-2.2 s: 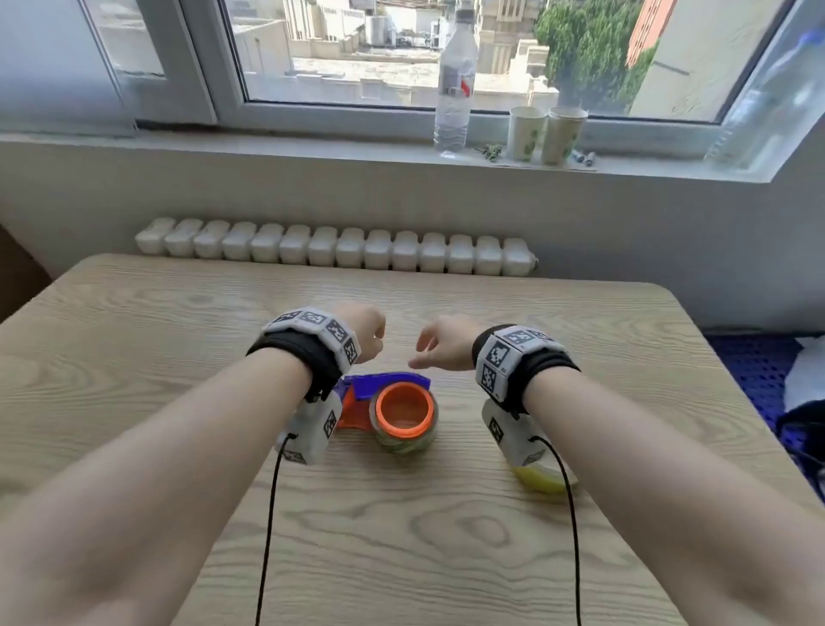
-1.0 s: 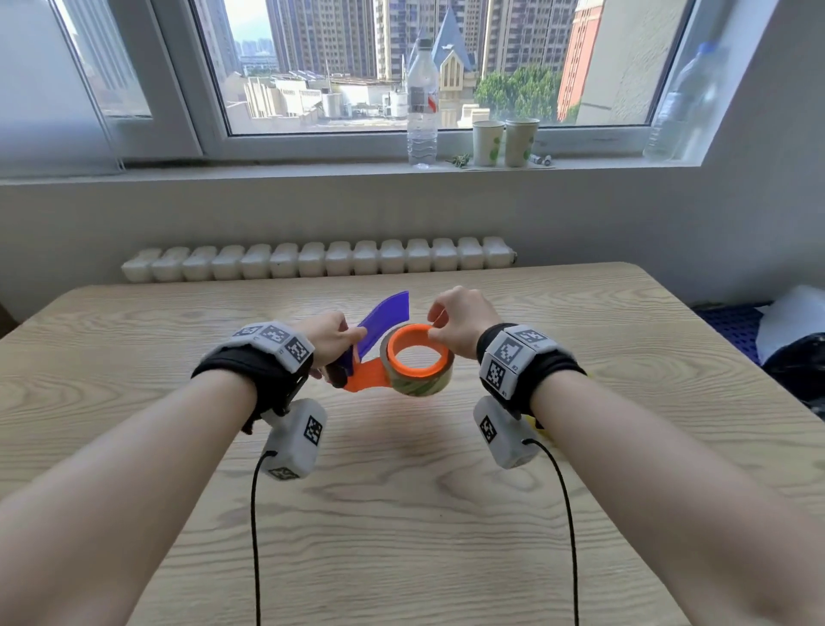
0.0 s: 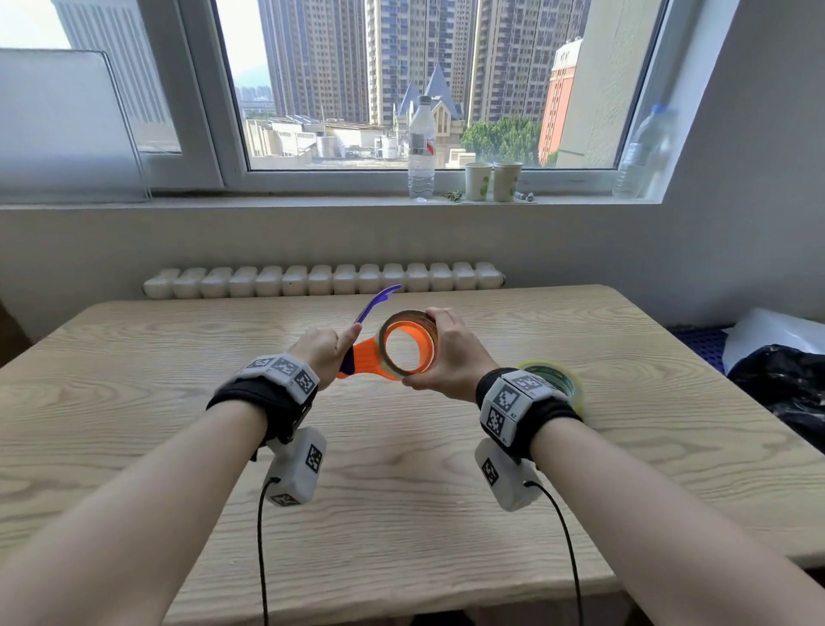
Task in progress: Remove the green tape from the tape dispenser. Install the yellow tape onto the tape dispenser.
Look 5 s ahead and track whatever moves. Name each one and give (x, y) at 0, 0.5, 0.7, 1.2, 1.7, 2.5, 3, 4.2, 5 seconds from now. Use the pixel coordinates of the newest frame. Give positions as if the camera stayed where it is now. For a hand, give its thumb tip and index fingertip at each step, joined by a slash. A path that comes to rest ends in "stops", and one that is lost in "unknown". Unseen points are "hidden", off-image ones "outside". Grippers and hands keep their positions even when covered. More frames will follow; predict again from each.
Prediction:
orange and purple tape dispenser: (376, 346) (352, 352) (372, 354) (419, 351) (434, 355) (411, 348) (403, 343) (399, 337) (410, 322)
green tape roll: (409, 345) (450, 383) (451, 414) stops
yellow tape roll: (550, 387) (550, 387) (550, 387) (550, 387) (544, 392) (471, 323) (440, 341) (433, 337) (425, 360)
left hand: (356, 322)/(336, 368) (320, 323)/(316, 371) (342, 323)/(335, 370) (390, 321)/(381, 364) (408, 325)/(396, 366) (389, 322)/(378, 355) (383, 309)/(380, 352) (394, 321)/(402, 305) (338, 268)/(375, 323)
right hand: (404, 381)/(426, 311) (433, 401)/(464, 372) (422, 427)/(455, 412) (482, 379)/(497, 352) (512, 403)/(549, 361) (442, 341)/(484, 290) (420, 378)/(449, 303) (411, 369)/(457, 302) (438, 334)/(447, 333)

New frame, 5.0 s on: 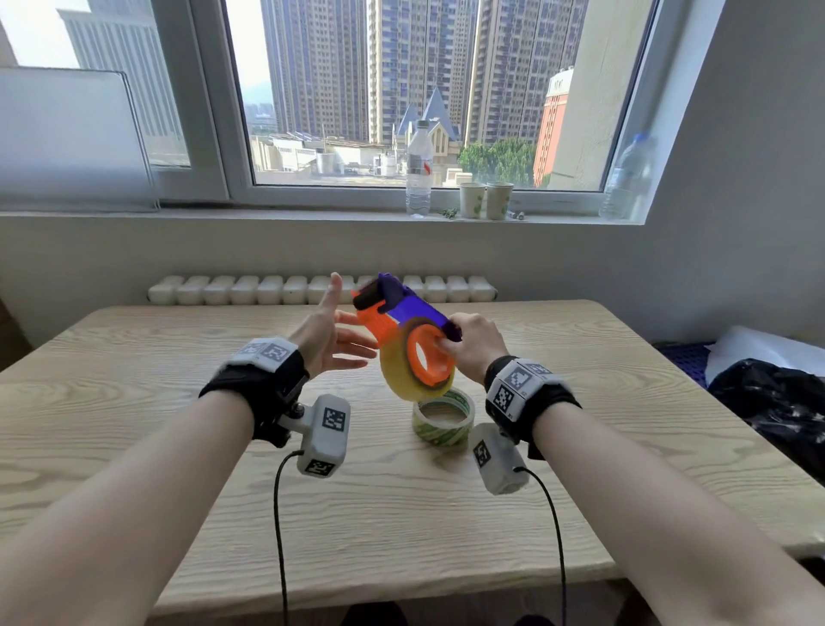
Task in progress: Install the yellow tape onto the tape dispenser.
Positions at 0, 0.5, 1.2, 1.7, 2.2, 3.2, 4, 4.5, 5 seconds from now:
orange and purple tape dispenser: (405, 327) (404, 302) (409, 306) (405, 314) (403, 312) (407, 304) (410, 306) (411, 307) (407, 315)
yellow tape roll: (418, 360) (400, 344) (406, 352) (402, 359) (398, 358) (411, 349) (410, 351) (410, 352) (403, 360)
left hand: (340, 275)/(373, 327) (400, 320)/(424, 328) (407, 326)/(430, 332) (405, 332)/(431, 339) (418, 349)/(430, 339) (427, 358)/(427, 329) (426, 363)/(426, 334) (428, 355)/(426, 335) (421, 358)/(420, 341)
right hand: (431, 339)/(439, 338) (407, 335)/(425, 332) (407, 308)/(406, 335) (403, 316)/(414, 342) (406, 323)/(401, 337) (427, 311)/(422, 312) (426, 313)/(421, 310) (428, 314)/(420, 319) (429, 325)/(426, 328)

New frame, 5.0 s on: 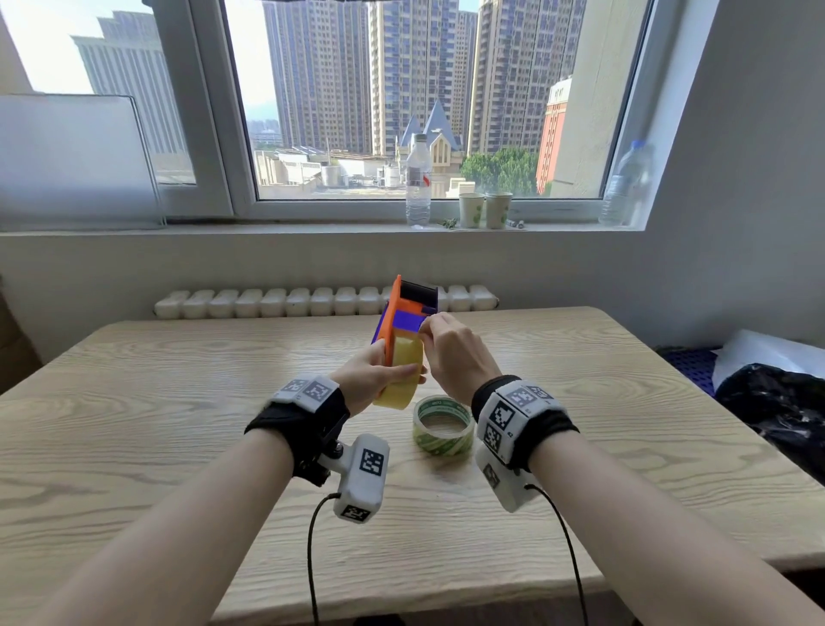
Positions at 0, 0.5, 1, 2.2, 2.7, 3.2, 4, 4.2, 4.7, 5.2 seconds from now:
orange and purple tape dispenser: (405, 325) (397, 319) (390, 309) (399, 314) (399, 325) (402, 332) (402, 336) (401, 339) (403, 343) (409, 350)
yellow tape roll: (401, 370) (395, 364) (393, 349) (400, 357) (394, 372) (395, 381) (394, 383) (392, 384) (400, 387) (398, 392)
left hand: (419, 368)/(419, 351) (409, 372)/(413, 344) (402, 365)/(408, 334) (407, 368)/(415, 347) (407, 366)/(419, 356) (413, 373)/(423, 367) (412, 377)/(420, 369) (413, 378)/(419, 375) (418, 394)/(419, 379) (422, 383)/(427, 385)
right hand: (427, 335)/(424, 339) (400, 335)/(400, 318) (396, 344)/(407, 318) (393, 345)/(407, 331) (408, 365)/(393, 347) (412, 356)/(413, 358) (410, 349)/(410, 346) (410, 348)/(413, 347) (418, 348)/(418, 345) (431, 345)/(427, 346)

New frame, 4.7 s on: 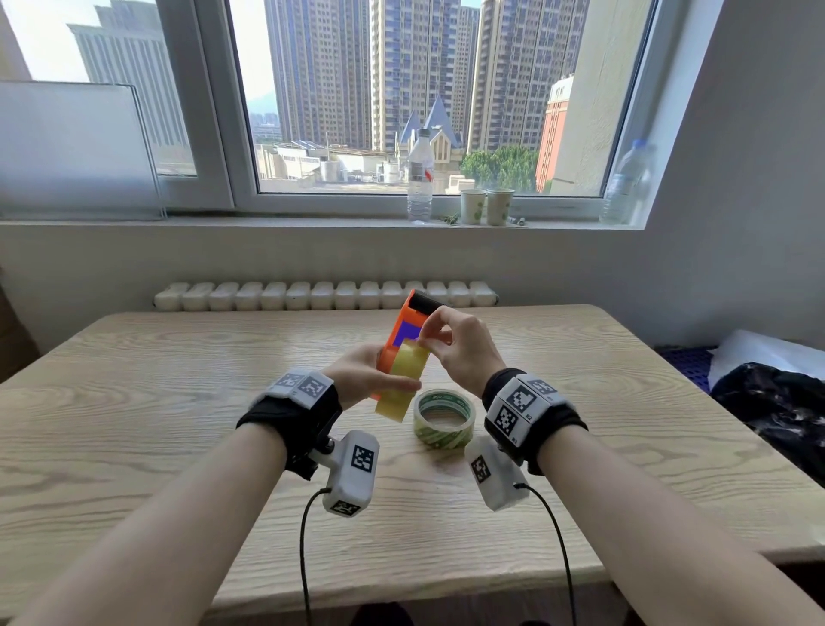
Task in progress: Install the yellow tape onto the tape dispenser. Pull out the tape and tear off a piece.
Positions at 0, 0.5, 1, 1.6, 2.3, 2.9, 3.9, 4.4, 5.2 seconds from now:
orange and purple tape dispenser: (406, 336) (412, 343) (412, 343) (407, 345) (409, 348) (412, 345) (417, 351) (419, 323) (379, 312)
yellow tape roll: (402, 379) (400, 385) (400, 383) (385, 378) (374, 373) (378, 370) (388, 383) (395, 343) (351, 361)
left hand: (420, 387)/(421, 372) (424, 375)/(429, 378) (429, 379)/(426, 377) (421, 362)/(410, 366) (421, 353)/(402, 370) (426, 351)/(408, 365) (404, 326)/(392, 366) (358, 303)/(354, 310) (388, 305)/(384, 333)
right hand: (420, 342)/(420, 339) (433, 339)/(429, 340) (425, 347)/(429, 332) (441, 301)/(437, 305) (456, 286)/(456, 295) (450, 294)/(462, 288) (417, 390)/(407, 366) (407, 352)/(421, 339) (395, 308)/(418, 301)

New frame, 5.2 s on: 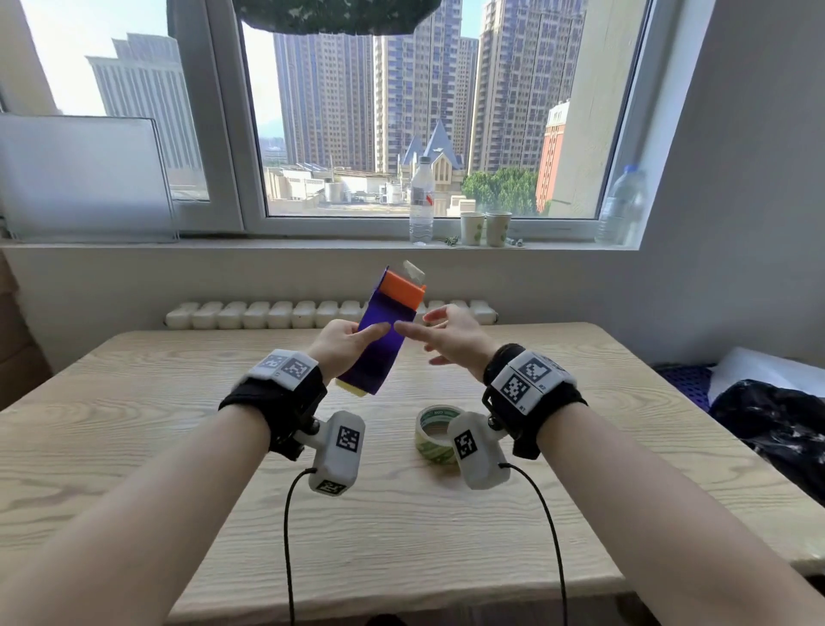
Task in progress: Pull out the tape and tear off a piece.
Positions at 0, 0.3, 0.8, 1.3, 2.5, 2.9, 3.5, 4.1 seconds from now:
orange and purple tape dispenser: (383, 330) (374, 350) (379, 365) (368, 365) (368, 374) (372, 392) (382, 418) (387, 417)
yellow tape roll: (356, 377) (336, 392) (334, 406) hidden hidden (328, 430) hidden hidden
small piece of clear tape: hidden hidden hidden (431, 323) (415, 337) (421, 352) (452, 391) (467, 431)
left hand: (391, 324)/(387, 350) (380, 346)/(378, 364) (390, 353)/(375, 380) (382, 356)/(350, 378) (376, 361)/(357, 388) (374, 390)/(356, 403) (384, 419)/(361, 419) (393, 419)/(367, 422)
right hand: (397, 326)/(420, 320) (443, 305)/(436, 297) (432, 313)/(434, 304) (432, 325)/(433, 325) (417, 329)/(415, 329) (427, 337)/(423, 341) (452, 383)/(453, 385) (465, 428)/(465, 431)

